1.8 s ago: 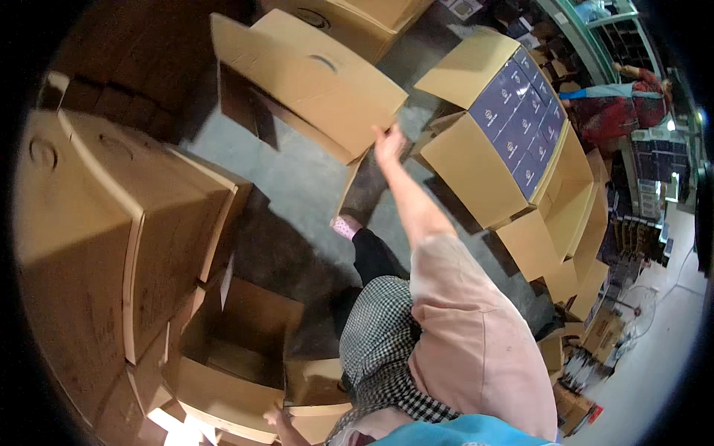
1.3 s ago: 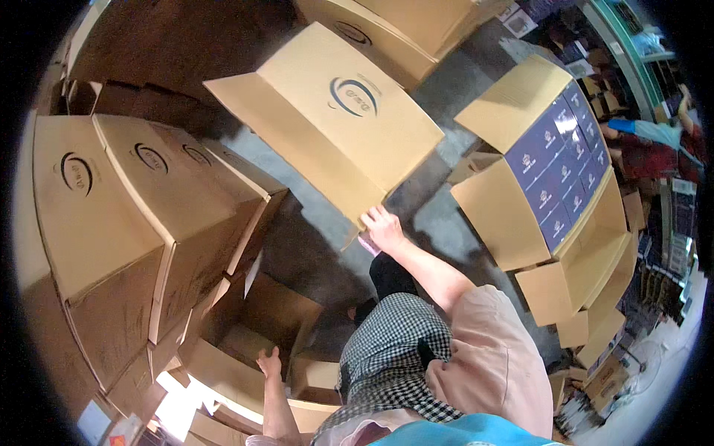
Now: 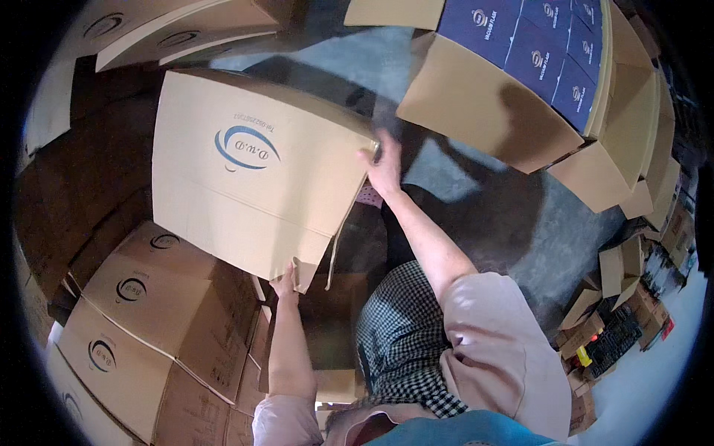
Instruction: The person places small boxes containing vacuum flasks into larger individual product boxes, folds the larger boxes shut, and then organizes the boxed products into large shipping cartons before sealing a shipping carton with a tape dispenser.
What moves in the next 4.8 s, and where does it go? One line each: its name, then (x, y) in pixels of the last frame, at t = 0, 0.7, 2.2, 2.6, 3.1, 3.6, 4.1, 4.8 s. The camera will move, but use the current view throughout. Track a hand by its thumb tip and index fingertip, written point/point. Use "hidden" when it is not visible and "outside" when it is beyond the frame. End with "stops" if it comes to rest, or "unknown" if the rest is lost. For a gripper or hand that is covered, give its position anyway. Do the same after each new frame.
open cardboard carton with blue logo: (257, 173) (252, 164) (445, 377) stops
open cardboard carton with taped bottom: (324, 334) (324, 334) (324, 334) (324, 334) (337, 395) (348, 409) (344, 408) (354, 415)
cardboard vacuum flask shipping carton with black logo: (452, 355) (452, 355) (452, 355) (452, 355) (452, 355) (452, 355) (452, 355) (441, 372)
left hand: (291, 265)/(278, 268) (267, 287)/(264, 283) (421, 369)/(430, 372) (430, 359)/(442, 356) (387, 414)/(391, 396) (361, 419)/(355, 413) (382, 396)/(387, 386) (393, 392)/(404, 381)
right hand: (360, 157)/(378, 134) (371, 130)/(386, 106) (326, 371)/(318, 349) (322, 378)/(322, 369) (336, 417)/(336, 414) (349, 433)/(345, 428) (337, 423)/(335, 419) (342, 424)/(340, 419)

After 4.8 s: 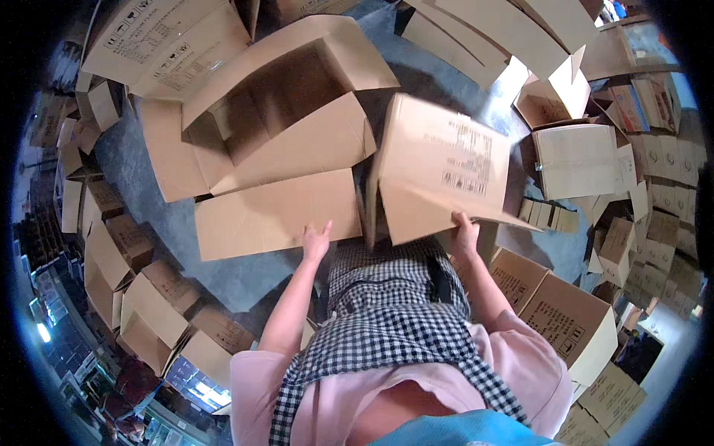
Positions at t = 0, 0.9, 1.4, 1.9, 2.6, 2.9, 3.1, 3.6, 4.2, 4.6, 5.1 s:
open cardboard carton with blue logo: (279, 111) (279, 111) (279, 111) (279, 111) (279, 111) (279, 111) (279, 111) (279, 111) (279, 111) (281, 104) (276, 90)
open cardboard carton with taped bottom: (444, 173) (475, 135) (538, 143) (522, 109) stops
cardboard vacuum flask shipping carton with black logo: (268, 190) (249, 172) stops
blue and orange tape dispenser: hidden hidden hidden hidden hidden hidden hidden outside (404, 240) (427, 235) (332, 239)
left hand: (329, 227)/(311, 224) (408, 132)/(425, 142) (473, 173)/(467, 164) (311, 167)/(304, 171) outside outside outside unknown
right hand: (455, 214)/(455, 210) (479, 163)/(486, 156) (561, 215)/(561, 213) outside unknown

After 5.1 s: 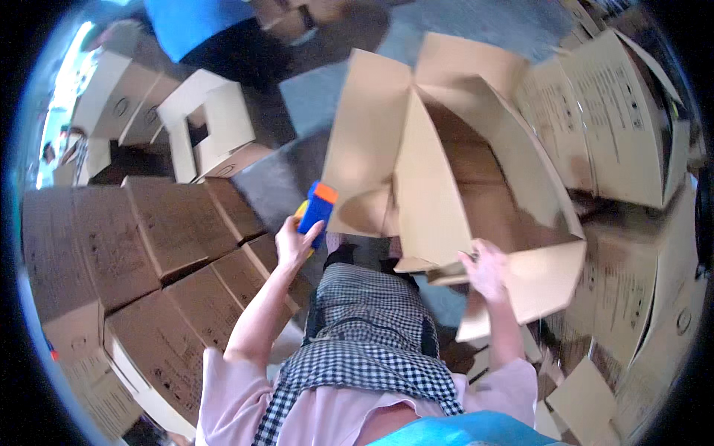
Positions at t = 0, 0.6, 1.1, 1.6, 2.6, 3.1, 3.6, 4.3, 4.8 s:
open cardboard carton with blue logo: (485, 201) (477, 162) (432, 187) (481, 201) (470, 300) (438, 152) stops
cardboard vacuum flask shipping carton with black logo: (390, 145) (390, 145) (390, 145) (390, 145) (390, 145) (390, 145) (448, 174) (371, 88) (361, 94)
blue and orange tape dispenser: (317, 214) (245, 182) (262, 165) (342, 143) (462, 273) (364, 190) (331, 171) (293, 88) (300, 93)
left hand: (321, 223)/(304, 221) (265, 188)/(257, 189) (275, 172)/(263, 173) (354, 151)/(331, 147) (439, 273)/(437, 243) (365, 196)/(345, 183) (331, 185)/(316, 175) (307, 105)/(293, 105) (310, 107)/(296, 111)
right hand: (463, 255)/(475, 245) (384, 88)/(403, 85) (563, 296)/(580, 278) (540, 276)/(543, 277) (451, 367)/(462, 368) (485, 402)/(489, 404) (440, 250)/(442, 254) (424, 10)/(454, 20) (385, 112)/(407, 122)

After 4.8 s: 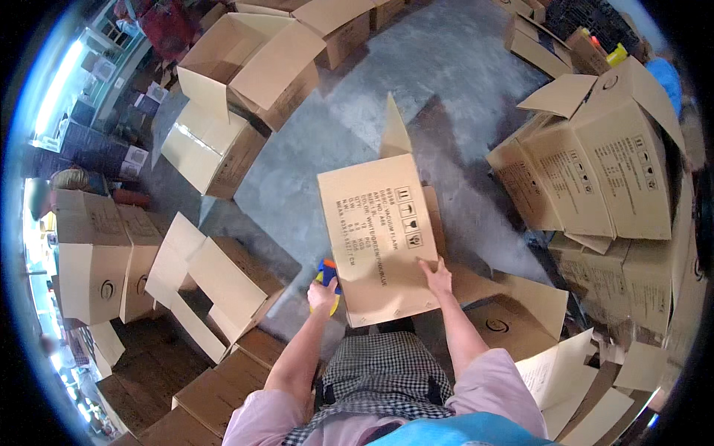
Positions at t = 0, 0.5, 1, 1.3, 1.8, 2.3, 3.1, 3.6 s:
cardboard vacuum flask shipping carton with black logo: (379, 240) (359, 204) (366, 201) (366, 201) (366, 201) (373, 230) (377, 213) (370, 210)
blue and orange tape dispenser: (327, 281) (279, 194) (284, 279) (289, 259) (322, 181) (326, 157) (267, 286) (286, 277)
left hand: (335, 278)/(319, 283) (288, 201)/(273, 200) (273, 304)/(272, 286) (285, 286)/(281, 270) (321, 181)/(315, 196) (324, 152)/(313, 170) (264, 283)/(263, 293) (280, 283)/(281, 286)
right hand: (422, 264)/(441, 257) (377, 249)/(402, 244) (316, 228)/(304, 238) (298, 224)/(294, 226) (361, 95)/(360, 92) (360, 132)/(363, 133) (346, 110)/(365, 116) (307, 215)/(308, 201)

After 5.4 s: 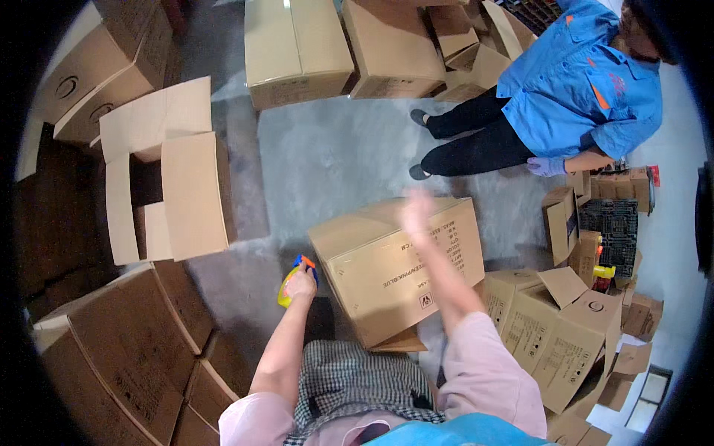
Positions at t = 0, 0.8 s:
blue and orange tape dispenser: (298, 279) (290, 363)
left hand: (315, 272)/(309, 265) (305, 365)/(300, 354)
right hand: (408, 210)/(415, 200) (525, 336)/(505, 324)

